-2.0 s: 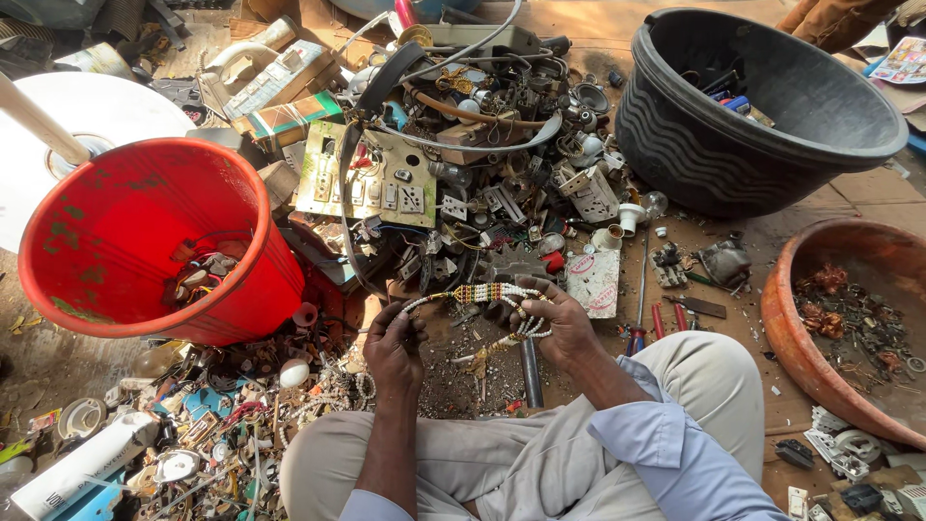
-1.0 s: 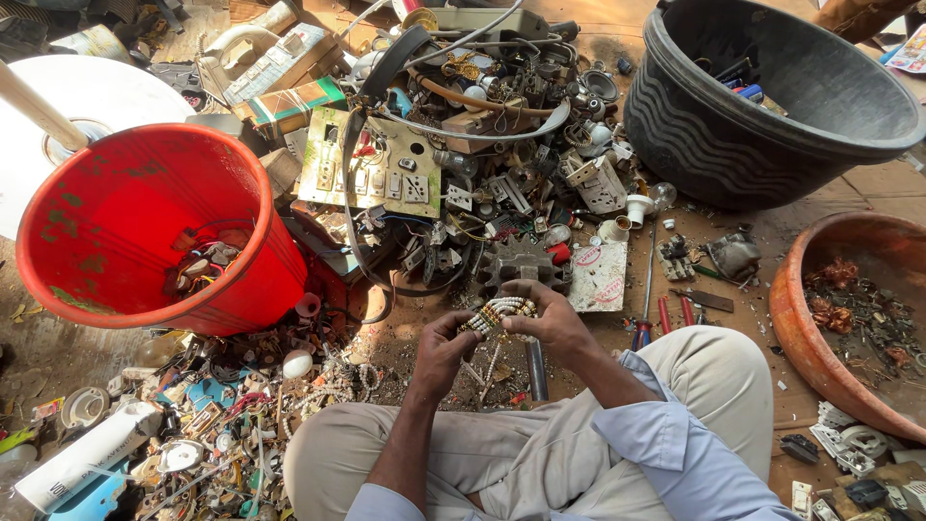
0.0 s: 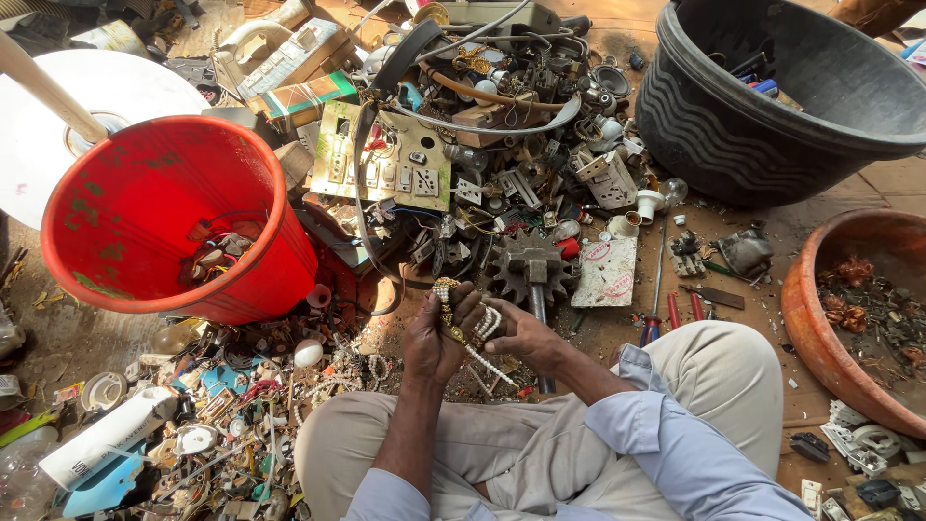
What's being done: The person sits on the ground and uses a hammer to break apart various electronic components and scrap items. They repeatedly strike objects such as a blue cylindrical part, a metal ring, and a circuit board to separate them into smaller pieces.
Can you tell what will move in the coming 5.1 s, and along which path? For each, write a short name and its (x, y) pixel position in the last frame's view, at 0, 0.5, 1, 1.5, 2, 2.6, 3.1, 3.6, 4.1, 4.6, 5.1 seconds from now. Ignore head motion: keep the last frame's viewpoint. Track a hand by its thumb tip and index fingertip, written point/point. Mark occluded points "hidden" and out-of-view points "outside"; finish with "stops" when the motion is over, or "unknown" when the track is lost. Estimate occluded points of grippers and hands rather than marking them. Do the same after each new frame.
white and gold bead necklace: (460, 321) (460, 306) (512, 277) (525, 267) (511, 304) (506, 326) (492, 357) (495, 355) (487, 371) (482, 384) (492, 375)
left hand: (427, 295)/(450, 285) (451, 305)/(459, 292) (488, 320)/(497, 306) (481, 327)/(483, 314) (435, 320)/(442, 309) (440, 329)/(444, 317) (478, 355)/(487, 342) (473, 359)/(475, 330) (424, 323)/(419, 317) (453, 343)/(444, 324) (455, 341)/(457, 327)
right hand: (489, 348)/(477, 303) (474, 346)/(467, 342) (552, 279)/(525, 274) (560, 259)/(556, 255) (568, 278)/(557, 260) (584, 260)/(577, 271) (512, 326)/(501, 334) (507, 347)/(509, 351) (505, 373)/(505, 375) (493, 385)/(497, 387) (523, 337)/(509, 348)

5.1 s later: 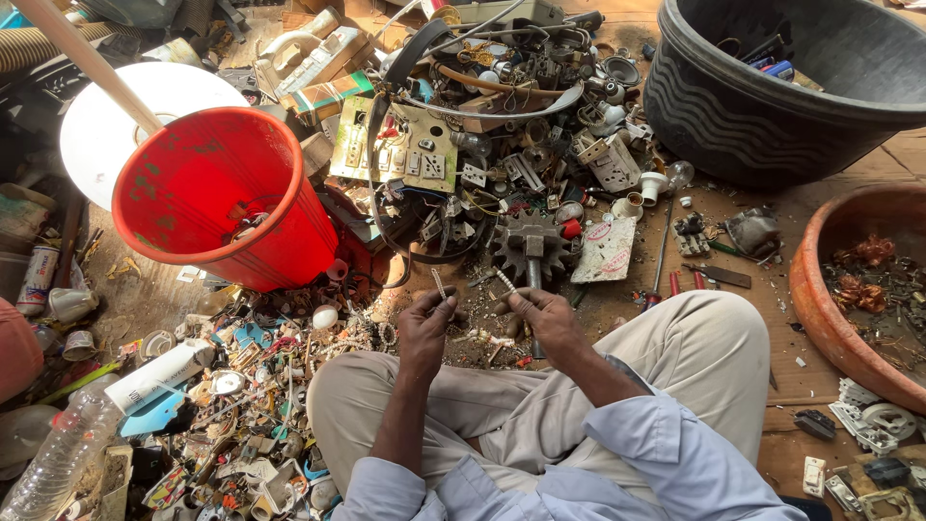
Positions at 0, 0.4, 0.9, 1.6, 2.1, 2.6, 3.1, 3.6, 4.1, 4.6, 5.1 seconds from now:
white and gold bead necklace: (485, 333) (500, 335) (472, 367) (483, 350) (439, 391) outside hidden hidden hidden hidden hidden
white multi-strand bead necklace with yellow cord: hidden hidden hidden hidden hidden hidden hidden hidden hidden (478, 277) (482, 299)
left hand: (451, 300)/(455, 290) (452, 308)/(455, 297) (385, 325)/(389, 326) (438, 319)/(450, 316) (401, 351)/(426, 355) (342, 478)/(362, 489) (399, 483)/(393, 490) (445, 298)/(439, 294) (473, 281)/(469, 278) (462, 270)/(483, 278) (475, 306)/(486, 308)
right hand: (513, 297)/(501, 308) (557, 262)/(545, 262) (590, 263)/(570, 265) (518, 295)/(508, 300) (461, 385)/(448, 394) (457, 496)/(428, 462) (510, 367)/(499, 345) (532, 221)/(537, 211) (481, 193)/(486, 199) (485, 348)/(492, 349) (497, 311)/(490, 309)

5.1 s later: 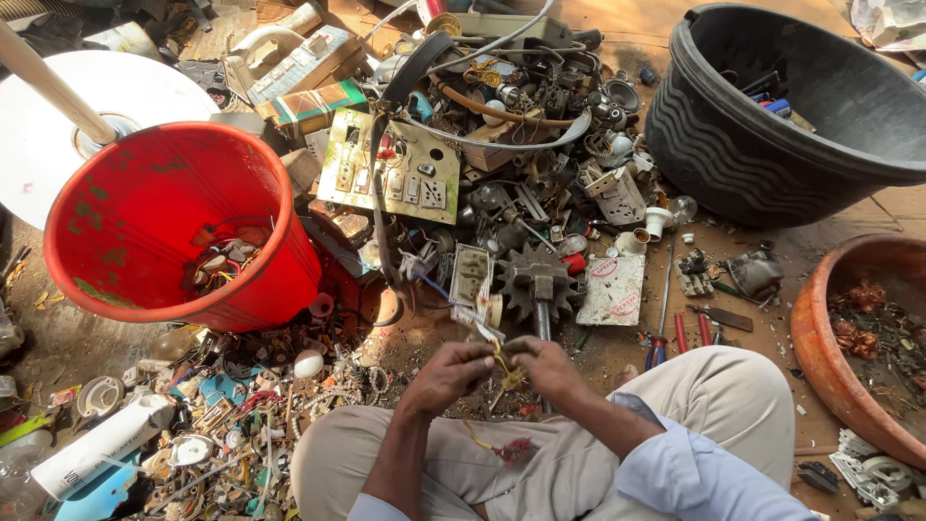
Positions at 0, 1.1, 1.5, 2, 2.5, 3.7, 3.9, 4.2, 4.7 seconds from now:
white multi-strand bead necklace with yellow cord: (496, 350) (495, 281) (528, 315) (534, 332) (628, 277) (510, 319) (516, 328) stops
tangle of white bead strings: hidden hidden (506, 303) hidden hidden (503, 356) stops
left hand: (491, 361)/(501, 362) (484, 339)/(465, 298) (508, 353)/(494, 324) (532, 370)/(533, 338) (517, 355)/(514, 346) (494, 344)/(497, 340) (507, 351)/(507, 339) (503, 349)/(501, 339) (501, 346)/(497, 339)
right hand: (511, 363)/(501, 358) (515, 292)/(508, 289) (563, 300)/(537, 294) (550, 322)/(535, 284) (690, 251)/(708, 220) (528, 326)/(522, 302) (520, 334)/(523, 304) (524, 333)/(544, 278) (535, 317)/(528, 306)

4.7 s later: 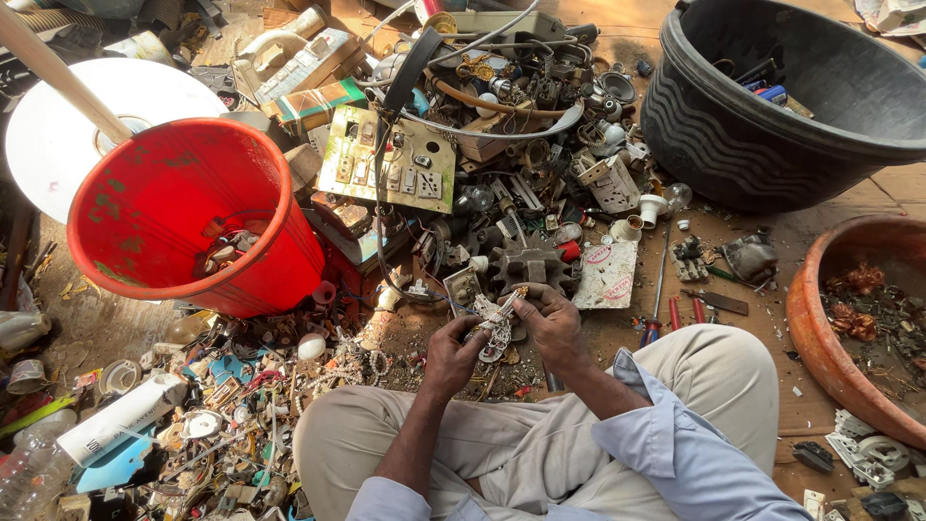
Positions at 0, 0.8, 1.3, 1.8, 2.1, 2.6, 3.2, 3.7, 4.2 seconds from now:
white multi-strand bead necklace with yellow cord: (505, 307) (505, 282) (502, 277) (475, 279) (468, 266) (424, 298) (428, 315) (485, 310) (489, 312)
metal-handled hammer: (535, 274) (540, 314) (589, 234) (550, 306) (548, 302) (557, 332) stops
left hand: (487, 331)/(484, 324) (495, 292)/(489, 287) (485, 292)/(482, 287) (469, 286)/(472, 282) (453, 265)/(458, 259) (380, 288)/(385, 292) (386, 308)/(397, 314) (433, 297)/(453, 304) (440, 292)/(466, 308)
right hand: (518, 301)/(512, 291) (524, 312)/(534, 313) (570, 271)/(581, 269) (530, 313)/(539, 320) (527, 311)/(546, 290) (530, 316)/(522, 317) (517, 320)/(504, 310) (528, 300)/(525, 304) (540, 288)/(536, 286)

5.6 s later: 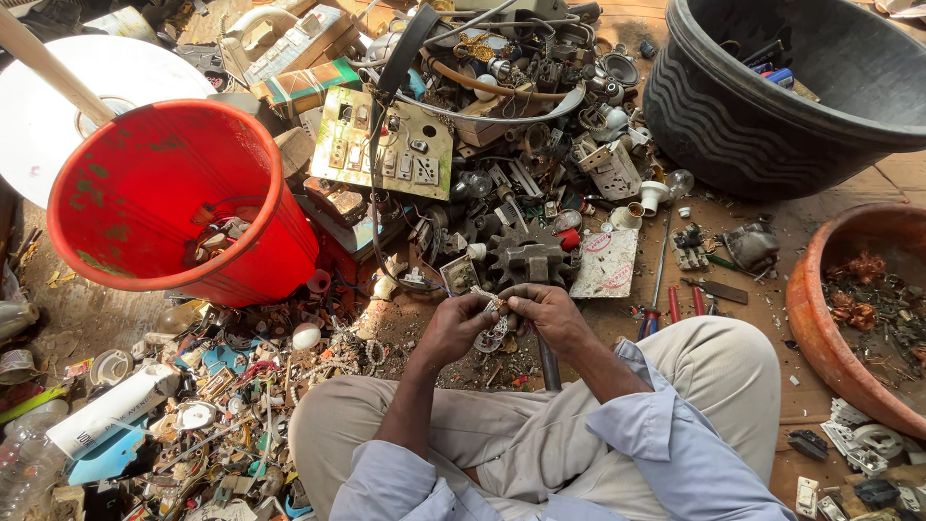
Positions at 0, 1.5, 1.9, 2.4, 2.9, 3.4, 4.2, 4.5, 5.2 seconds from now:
white multi-strand bead necklace with yellow cord: (489, 301) (443, 306) outside hidden hidden hidden hidden hidden hidden
metal-handled hammer: (544, 326) (544, 326) (544, 326) (544, 326) (544, 326) (546, 286) (534, 224) (526, 202) (532, 216)
small cream switch and socket plate: (460, 276) (460, 276) (460, 276) (460, 276) (467, 278) (473, 280) (511, 264) (509, 269) (508, 272)
tangle of white bead strings: (492, 333) (492, 333) (492, 333) (470, 330) (487, 321) (483, 334) stops
left hand: (498, 315)/(500, 309) (455, 307)/(461, 306) outside (418, 455)/(408, 439) (452, 280)/(458, 251) (471, 267)/(452, 260) (505, 266)/(487, 260) (505, 270)/(496, 262) (499, 268)/(488, 255)
right hand: (513, 300)/(500, 298) (464, 351)/(473, 368) (518, 297)/(519, 285) (462, 322)/(462, 299) (477, 367)/(462, 348) (531, 286)/(535, 298) (538, 279)/(554, 269) (542, 259)/(555, 254) (537, 256)/(547, 260)

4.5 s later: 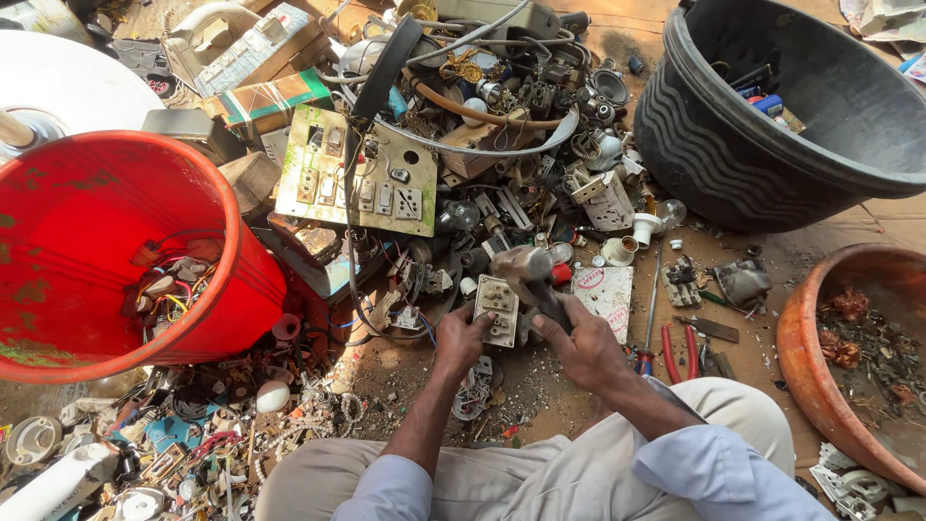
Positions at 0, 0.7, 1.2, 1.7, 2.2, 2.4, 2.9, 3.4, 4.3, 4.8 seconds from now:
metal-handled hammer: (537, 289) (535, 286) (549, 280) (552, 283) (547, 290) (528, 296) (563, 302) (547, 351) (557, 374) (557, 374)
left hand: (493, 316)/(481, 303) (486, 312)/(472, 295) (489, 308)/(476, 293) (488, 310)/(475, 293) (480, 313)/(468, 292) (484, 313)/(470, 291) (484, 315)/(474, 293) (472, 332)/(463, 308) stops
right hand: (540, 320)/(551, 309) (531, 309)/(539, 308) (543, 308)/(552, 298) (547, 305)/(556, 302) (540, 320)/(552, 307) (530, 320)/(546, 322) (552, 310)/(551, 320) (525, 345)/(550, 310) (543, 316)/(533, 289) (526, 323)/(520, 300)

